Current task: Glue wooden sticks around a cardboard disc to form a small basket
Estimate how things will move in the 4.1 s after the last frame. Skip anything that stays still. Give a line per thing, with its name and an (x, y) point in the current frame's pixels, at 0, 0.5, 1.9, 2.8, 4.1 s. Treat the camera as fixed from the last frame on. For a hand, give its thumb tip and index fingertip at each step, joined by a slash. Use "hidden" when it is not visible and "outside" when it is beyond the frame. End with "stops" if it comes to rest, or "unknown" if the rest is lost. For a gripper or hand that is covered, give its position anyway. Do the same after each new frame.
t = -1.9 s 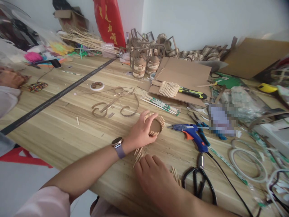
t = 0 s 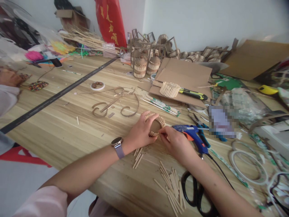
blue hot glue gun: (192, 133) hidden hidden (182, 142) (182, 142)
right hand: (162, 134)/(159, 135) (174, 131)/(171, 127) unknown

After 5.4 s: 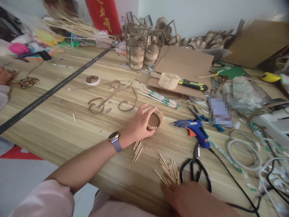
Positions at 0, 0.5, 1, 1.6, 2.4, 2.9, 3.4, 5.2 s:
small stick basket with cardboard base: (154, 119) (158, 124) (156, 126) (156, 127) (156, 127) (157, 127) (157, 127) (154, 125)
blue hot glue gun: (194, 128) (194, 128) (194, 128) (194, 128) (194, 128) (194, 128) (194, 128) (200, 135)
pile of short wooden sticks: (169, 173) (168, 150) (168, 153) (168, 160) stops
short wooden stick: hidden hidden (157, 146) (164, 142) (157, 139) (157, 138) (157, 138) hidden
left hand: (151, 129)/(157, 108) (153, 136)/(160, 114) (153, 139)/(158, 115) (152, 138)/(158, 116) (156, 140)/(159, 116) (155, 140)/(159, 117) (157, 139)/(160, 116) (152, 136)/(157, 115)
right hand: (177, 200)/(170, 202) (171, 169)/(171, 175) (162, 146)/(161, 149) (167, 140)/(166, 142) (161, 139)/(159, 142) (160, 139)/(159, 141) (160, 138)/(159, 141) (196, 145)/(197, 142)

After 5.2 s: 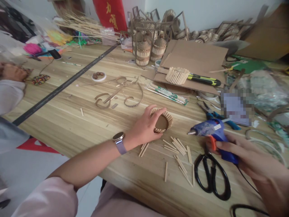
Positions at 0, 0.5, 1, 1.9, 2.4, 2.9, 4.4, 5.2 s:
blue hot glue gun: (212, 132) (204, 134) (200, 140) (196, 141) (195, 142) (195, 142) (203, 121) (203, 121)
right hand: (208, 143)/(209, 140) (196, 141)/(195, 147) (187, 142)/(189, 148) (183, 143)/(180, 142) (184, 144)/(180, 145) (183, 144)/(180, 144) (190, 137)/(189, 137) (179, 134)/(175, 132)

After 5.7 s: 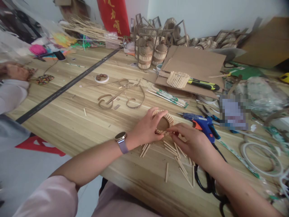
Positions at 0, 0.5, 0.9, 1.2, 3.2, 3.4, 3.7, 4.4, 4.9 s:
blue hot glue gun: (203, 123) (203, 123) (203, 123) (203, 123) (202, 122) (204, 126) (209, 135) (197, 142) (196, 142)
right hand: (172, 132)/(167, 133) (172, 132)/(164, 122) (170, 131)/(164, 123) (170, 131)/(166, 128) (195, 127)/(207, 133) unknown

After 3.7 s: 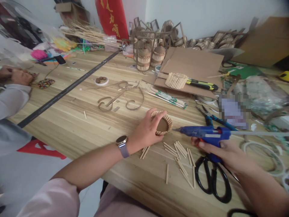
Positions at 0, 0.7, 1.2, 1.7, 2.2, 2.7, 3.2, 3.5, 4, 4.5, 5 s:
blue hot glue gun: (208, 136) (196, 143) (195, 143) (195, 143) (195, 143) (209, 140) (202, 128) stops
short wooden stick: hidden hidden hidden hidden hidden hidden hidden hidden (177, 143) (168, 134) (166, 133)
right hand: (197, 141)/(195, 142) (185, 146)/(180, 146) (184, 147)/(184, 145) (184, 145)/(184, 146) (185, 145)/(184, 147) (195, 144)/(195, 145) (208, 133)/(207, 134) (183, 146)/(184, 148) (181, 144)/(182, 148) (172, 130)/(168, 132) (170, 130)/(166, 132)

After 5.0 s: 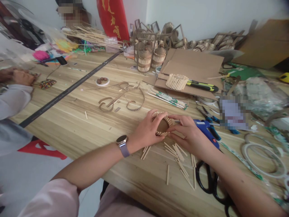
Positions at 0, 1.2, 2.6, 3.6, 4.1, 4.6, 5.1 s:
blue hot glue gun: (205, 128) hidden (211, 138) (195, 144) stops
left hand: (164, 135)/(167, 113) (163, 141)/(167, 116) (161, 133)/(166, 112) stops
right hand: (171, 131)/(167, 133) (181, 129)/(175, 124) (197, 143)/(197, 142) (185, 145)/(184, 144) stops

